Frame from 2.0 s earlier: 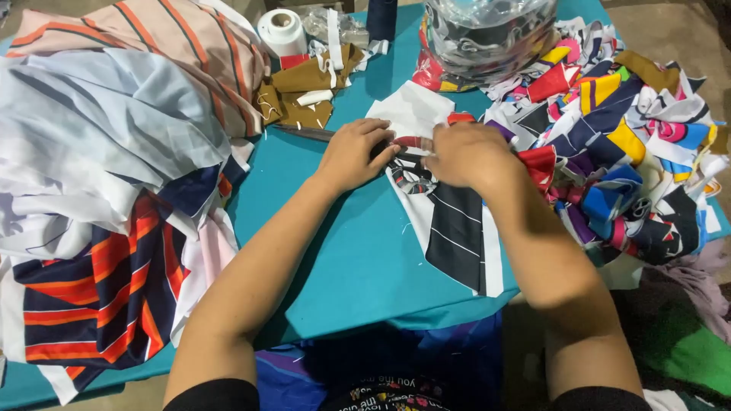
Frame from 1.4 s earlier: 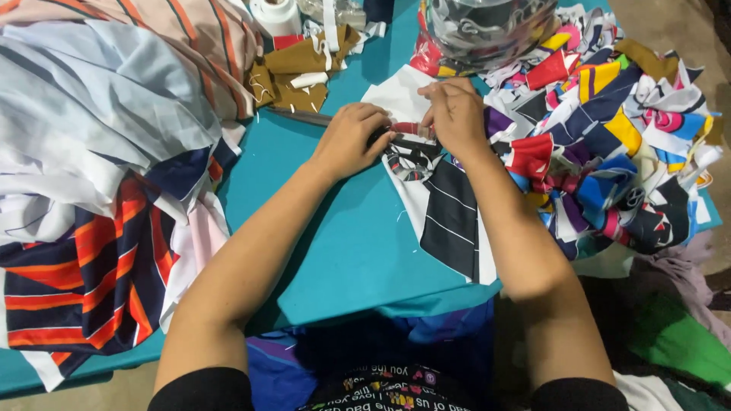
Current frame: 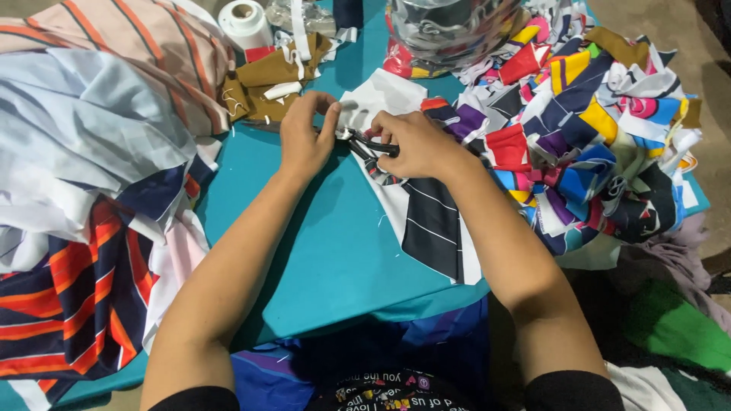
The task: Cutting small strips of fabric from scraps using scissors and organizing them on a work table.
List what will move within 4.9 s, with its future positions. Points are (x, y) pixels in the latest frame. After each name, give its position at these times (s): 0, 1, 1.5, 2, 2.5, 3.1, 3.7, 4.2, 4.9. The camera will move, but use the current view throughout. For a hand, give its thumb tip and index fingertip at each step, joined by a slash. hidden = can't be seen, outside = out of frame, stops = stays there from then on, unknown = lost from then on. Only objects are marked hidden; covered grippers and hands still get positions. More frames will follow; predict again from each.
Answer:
large black scissors with cloth-wrapped handle: (331, 134) (349, 123) (334, 108) (305, 117) (369, 72) (411, 52) (407, 56) (400, 55) (398, 55)
black fabric piece with white pinstripes and white ends: (420, 188) (420, 188) (420, 188) (420, 188) (400, 190) (403, 186) (394, 184) (358, 168) (338, 182)
left hand: (337, 102)/(335, 106) (291, 86)/(284, 89) (333, 96)/(341, 95) (310, 105)/(317, 106) (383, 147)/(367, 153) (369, 153)/(376, 119) (347, 140)/(355, 94) (248, 75)/(261, 82) (297, 127)/(303, 107)
right hand: (385, 158)/(377, 132) (387, 148)/(382, 121) (402, 144)/(387, 115) (355, 188)/(338, 150) (404, 130)/(391, 100) (405, 99)/(429, 70) (400, 100)/(426, 68) (398, 105)/(415, 72) (398, 103)/(412, 76)

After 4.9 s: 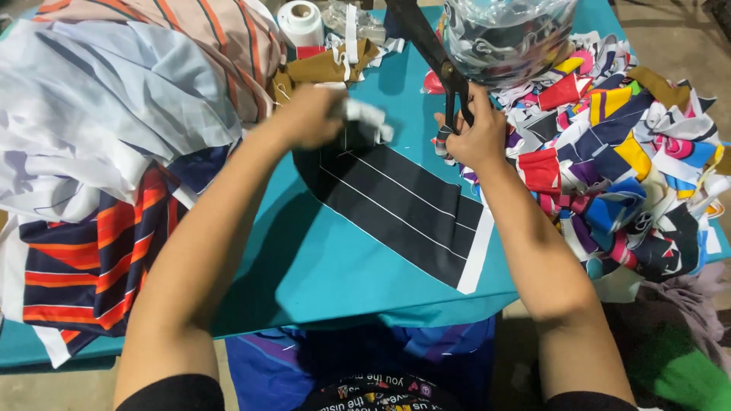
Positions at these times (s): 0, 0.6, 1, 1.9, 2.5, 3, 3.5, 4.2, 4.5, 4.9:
large black scissors with cloth-wrapped handle: (445, 69) (444, 66) (442, 69) (442, 71) (429, 78) (401, 88) (391, 99) (381, 104) (372, 106) (372, 112)
black fabric piece with white pinstripes and white ends: (371, 180) (370, 155) (355, 147) (355, 116) (342, 112) (323, 107) (314, 107) (319, 98) (300, 93) (293, 91)
left hand: (338, 124)/(346, 106) (357, 163)/(355, 153) (319, 125)/(304, 107) (363, 132)/(364, 111) (341, 165)/(312, 152) (337, 165)/(326, 110) (327, 156)/(340, 132) (334, 167)/(350, 154) (326, 162)/(348, 168) (332, 166)/(348, 163)
right hand: (438, 114)/(456, 89) (435, 114)/(455, 90) (433, 114)/(451, 90) (435, 116)/(454, 92) (435, 120)/(450, 96) (388, 131)/(402, 121) (372, 148)/(392, 137) (361, 159)/(381, 141) stops

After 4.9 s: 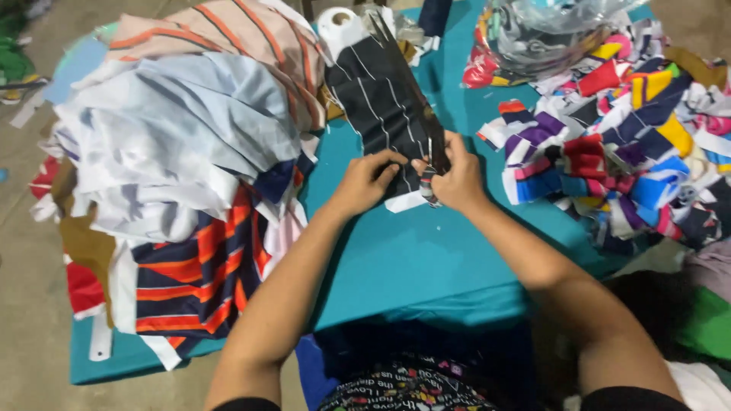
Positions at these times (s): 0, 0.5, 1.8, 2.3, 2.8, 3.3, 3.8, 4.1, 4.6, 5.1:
large black scissors with cloth-wrapped handle: (426, 114) (431, 113) (447, 225) (432, 231) (425, 223) (419, 212) (419, 215) stops
left hand: (392, 168)/(407, 164) (405, 177)/(410, 158) (382, 147)/(388, 128) (390, 155)/(378, 119) (399, 164)/(387, 121) (399, 167)/(385, 117) (401, 172)/(383, 117) (401, 176)/(383, 118) (401, 171)/(386, 121) (400, 174)/(391, 123)
right hand: (414, 161)/(434, 138) (416, 162)/(437, 140) (475, 259)/(442, 264) (461, 274)/(435, 257) (434, 259)/(421, 234) (424, 247)/(414, 227) (417, 257)/(412, 233) (417, 257)/(412, 233) (417, 259)/(413, 234) (425, 261)/(417, 240)

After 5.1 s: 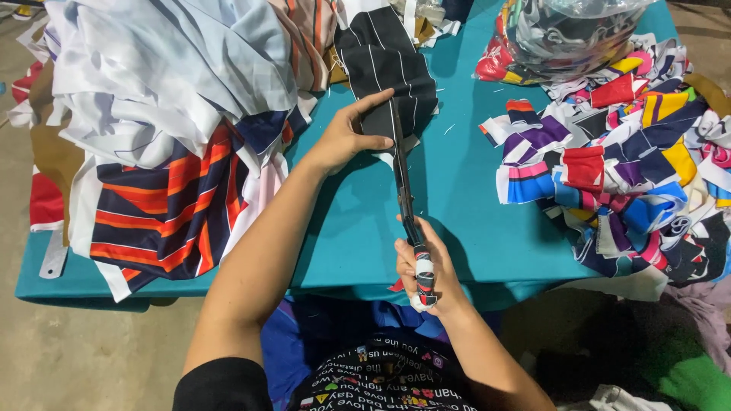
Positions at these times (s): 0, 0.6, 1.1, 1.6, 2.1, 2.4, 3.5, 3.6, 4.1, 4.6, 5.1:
black fabric piece with white pinstripes and white ends: (387, 73) (386, 75) (386, 76) (387, 78) (386, 80) (387, 79) (385, 82) (384, 82) (385, 83) stops

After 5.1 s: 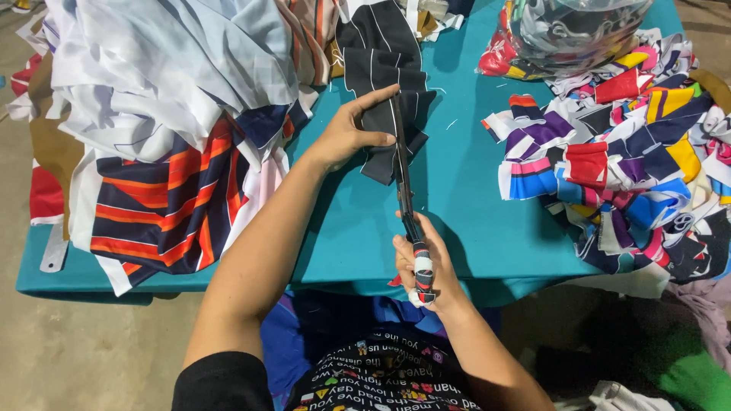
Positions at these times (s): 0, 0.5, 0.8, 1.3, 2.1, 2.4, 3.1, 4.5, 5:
left hand: (392, 144)/(395, 90) (385, 119)/(388, 83) (390, 135)/(393, 88) (388, 126)/(392, 86) (390, 145)/(394, 91) (392, 150)/(394, 92) (391, 126)/(391, 86) (388, 128)/(388, 84) (391, 138)/(393, 83)

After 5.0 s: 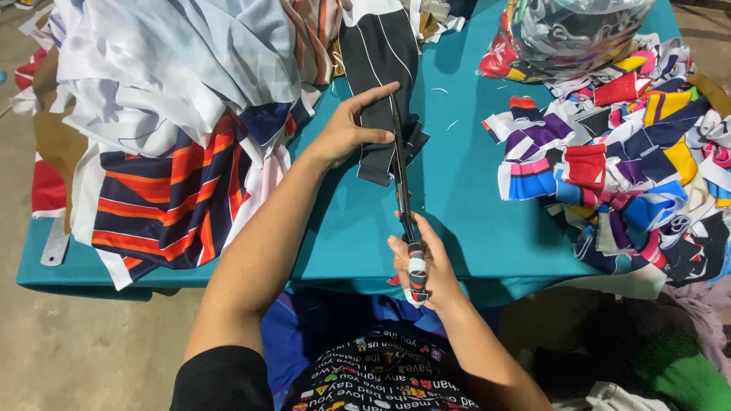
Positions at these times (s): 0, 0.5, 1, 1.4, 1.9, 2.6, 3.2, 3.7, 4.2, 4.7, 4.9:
black fabric piece with white pinstripes and white ends: (385, 87) (385, 89) (386, 91) (387, 93) (388, 96) (385, 99) (386, 107) (388, 113) stops
left hand: (393, 138)/(395, 83) (395, 140)/(398, 86) (397, 146)/(400, 87) (389, 121)/(392, 81) (395, 145)/(398, 87) (387, 127)/(389, 86) (393, 137)/(395, 83) (394, 144)/(399, 88) (394, 147)/(398, 87) (388, 129)/(391, 87) (394, 139)/(397, 88)

